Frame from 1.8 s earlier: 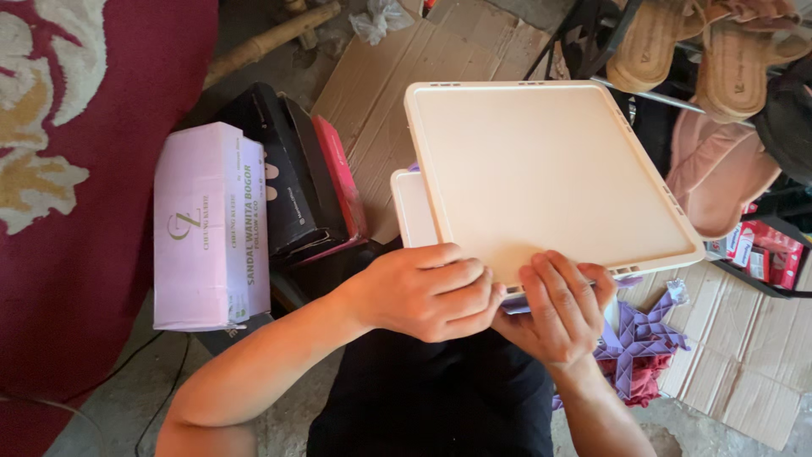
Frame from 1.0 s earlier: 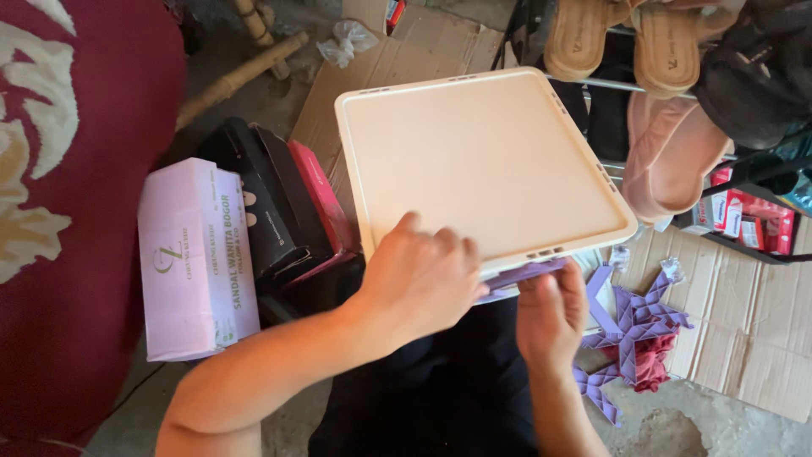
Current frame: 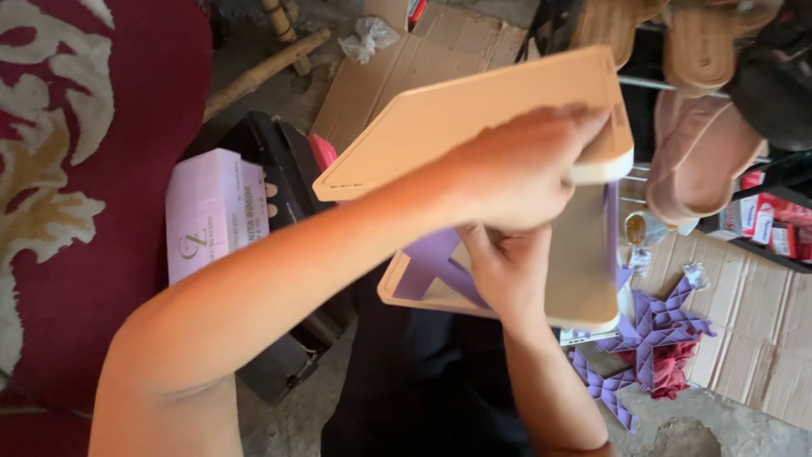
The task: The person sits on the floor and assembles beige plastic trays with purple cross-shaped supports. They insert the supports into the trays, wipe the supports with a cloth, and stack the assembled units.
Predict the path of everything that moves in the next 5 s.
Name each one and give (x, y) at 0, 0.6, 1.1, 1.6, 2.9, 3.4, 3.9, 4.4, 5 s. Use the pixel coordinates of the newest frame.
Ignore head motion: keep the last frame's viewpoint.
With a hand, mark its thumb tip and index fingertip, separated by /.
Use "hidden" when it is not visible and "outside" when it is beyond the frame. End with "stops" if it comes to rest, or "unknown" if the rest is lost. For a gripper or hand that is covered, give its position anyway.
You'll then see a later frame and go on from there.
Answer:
beige tray unit with purple supports: (488, 184) (475, 176) (475, 179) (483, 212) (470, 275) (481, 280) (494, 295) (491, 292) (484, 283)
left hand: (560, 173)/(610, 100) (542, 158)/(578, 73) (528, 169)/(569, 77) (528, 276)/(528, 266) (515, 281)/(517, 260) (561, 340)/(540, 323) (553, 366)/(559, 365) (547, 372)/(548, 373) (542, 379)/(527, 361)
right hand: (462, 207)/(464, 216) (451, 208)/(444, 209) (448, 228)/(445, 228) (541, 313)/(565, 266) (526, 229)/(542, 228) (546, 288)/(550, 270) (571, 325)/(569, 307) (554, 334)/(558, 316) (548, 330)/(551, 315)

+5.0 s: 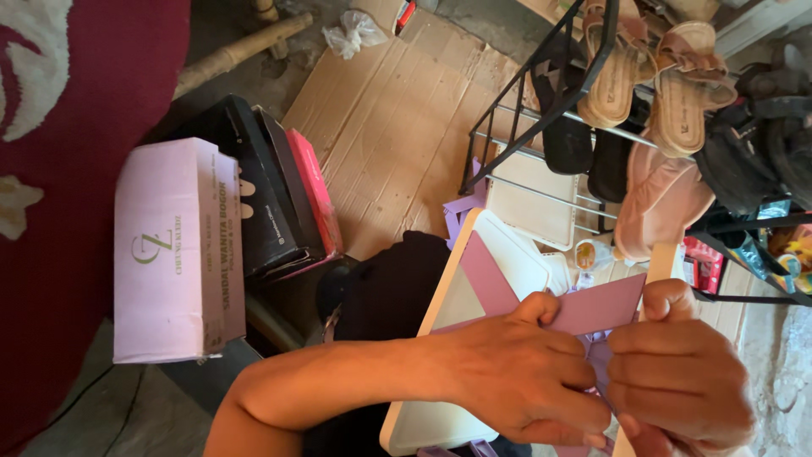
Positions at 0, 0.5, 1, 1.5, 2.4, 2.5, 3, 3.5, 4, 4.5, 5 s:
beige tray unit with purple supports: (535, 340) (525, 327) (518, 318) (511, 298) (510, 297) (505, 294) (514, 293) (519, 294) (508, 288) (470, 287) (469, 286)
left hand: (592, 448)/(573, 425) (587, 429)/(566, 410) (582, 399)/(565, 389) (570, 369)/(569, 360) (545, 409)/(568, 350) (530, 407)/(551, 347) (457, 369)/(470, 309) (436, 391)/(450, 329) (446, 395)/(448, 378) (472, 397)/(475, 385) (474, 383)/(476, 381)
right hand: (616, 407)/(617, 390) (599, 394)/(604, 379) (601, 363)/(601, 357) (599, 338)/(597, 326) (591, 331)/(588, 323) (578, 324)/(569, 310) (526, 320)/(510, 281) (487, 381)/(492, 365) (427, 339)/(451, 334) (473, 350)/(478, 342) (515, 336)/(513, 323)

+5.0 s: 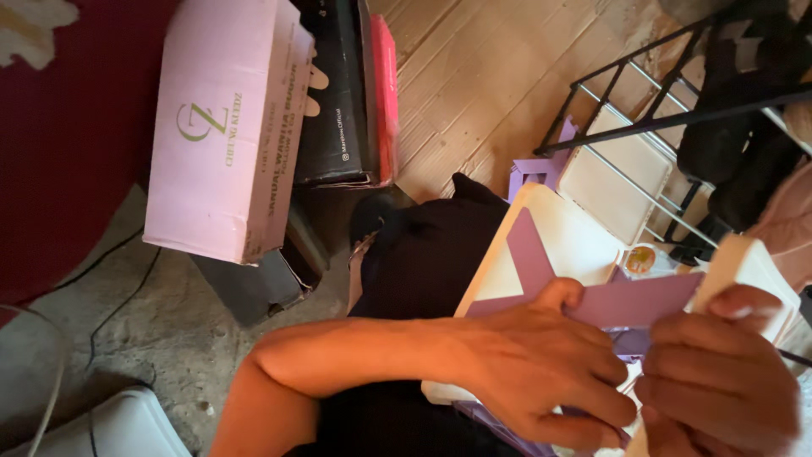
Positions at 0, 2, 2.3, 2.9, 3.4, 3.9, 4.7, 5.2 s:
beige tray unit with purple supports: (609, 324) (644, 337) (632, 346) (713, 298) (549, 55) (501, 99) (501, 102) (487, 133)
left hand: (601, 447)/(596, 439) (527, 361)/(543, 300) (499, 378)/(527, 327) (573, 382)/(526, 176) (462, 21)/(464, 8) (454, 78)/(448, 43) (485, 121)/(480, 72) (475, 154)/(464, 107)
right hand: (650, 401)/(657, 387) (554, 293)/(548, 261) (786, 321)/(800, 291) (794, 325)/outside (621, 85)/(614, 79) (543, 130)/(557, 116) (509, 139)/(537, 111) (501, 167)/(527, 137)

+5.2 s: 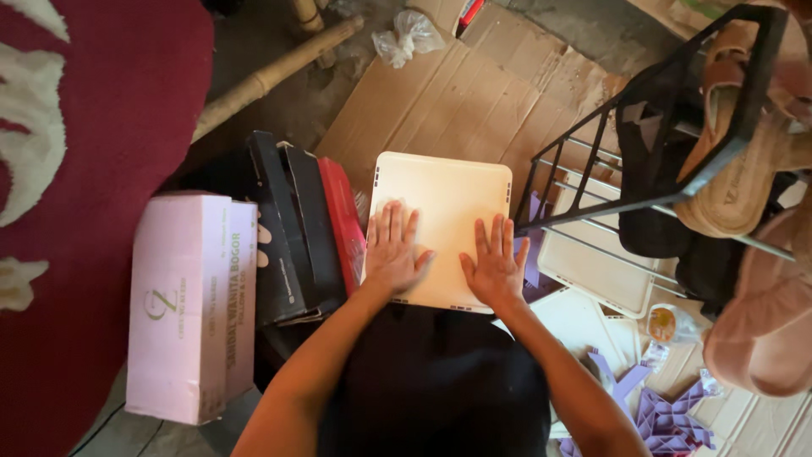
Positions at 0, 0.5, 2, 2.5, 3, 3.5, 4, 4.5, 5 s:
beige tray unit with purple supports: (439, 232) (436, 237) (436, 245) (457, 217) outside (634, 454) (579, 389) (459, 224) (417, 167)
left hand: (431, 256)/(411, 214) (424, 267)/(402, 221) (414, 268)/(392, 221) (365, 199)/(376, 195) (339, 310)/(386, 259) (257, 294)/(297, 223) (420, 297)/(434, 275) (361, 306)/(356, 275) (417, 266)/(396, 233)
right hand: (462, 261)/(480, 226) (453, 274)/(463, 238) (463, 280)/(476, 243) (549, 234)/(532, 213) outside outside outside/(742, 271) outside/(718, 295) (534, 254)/(525, 219)

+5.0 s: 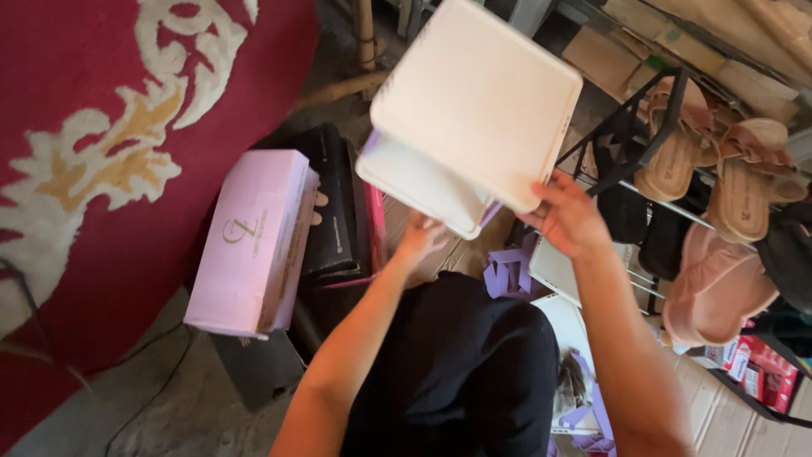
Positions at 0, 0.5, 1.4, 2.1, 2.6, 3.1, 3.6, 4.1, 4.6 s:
beige tray unit with purple supports: (467, 121) (459, 191) (464, 205) stops
purple cross-shaped support: (593, 409) (593, 409) (593, 409) (593, 409) (557, 362) (526, 316) (531, 299) (530, 354) (515, 362)
grey-brown wiping cloth: (572, 380) (572, 380) (572, 380) (557, 383) (642, 356) (722, 439) (592, 409) (612, 425) (610, 398)
left hand: (444, 222)/(429, 201) (442, 210)/(425, 171) (466, 239)/(466, 202) (497, 301)/(489, 275) (579, 375)/(572, 336) (571, 330)/(582, 306) (586, 359)/(576, 287) (587, 379)/(610, 344) (532, 346)/(562, 364)
right hand: (539, 185)/(533, 170) (500, 237)/(500, 226) (574, 346)/(584, 343) (560, 387)/(556, 396) (595, 389)/(620, 376) (691, 451)/(724, 416) (529, 404)/(585, 373) (619, 415)/(614, 391) (557, 401)/(584, 383)

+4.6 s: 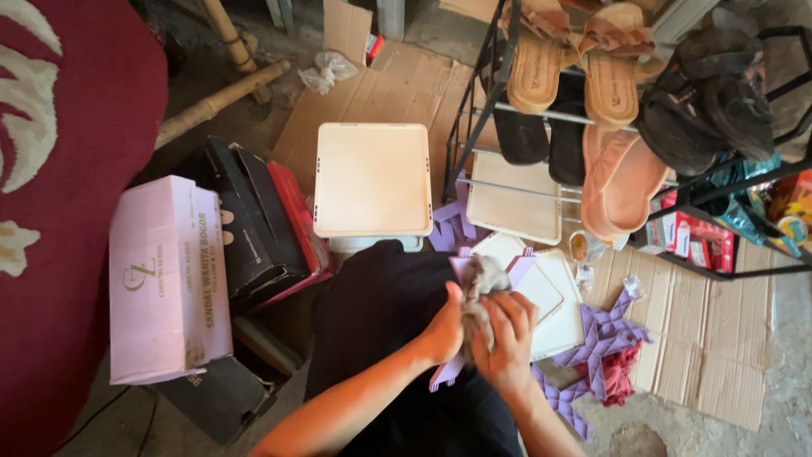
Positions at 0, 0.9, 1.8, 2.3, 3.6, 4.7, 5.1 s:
purple cross-shaped support: (480, 305) (477, 367) (470, 369) (464, 339) (430, 218) (489, 249) (494, 263)
grey-brown wiping cloth: (481, 297) (485, 287) (526, 277) (512, 267) (468, 313) (500, 391) (473, 417)
left hand: (453, 281)/(492, 288) (508, 357)/(514, 341) (501, 355)/(497, 361) (484, 331)/(501, 306) (392, 199)/(436, 164) (442, 215)/(495, 180) (435, 227)/(492, 203)
right hand: (476, 321)/(487, 295) (496, 269)/(508, 258) (562, 257)/(561, 240) (505, 265)/(521, 258) (447, 331)/(451, 310) (543, 391)/(500, 360) (493, 396)/(474, 381)

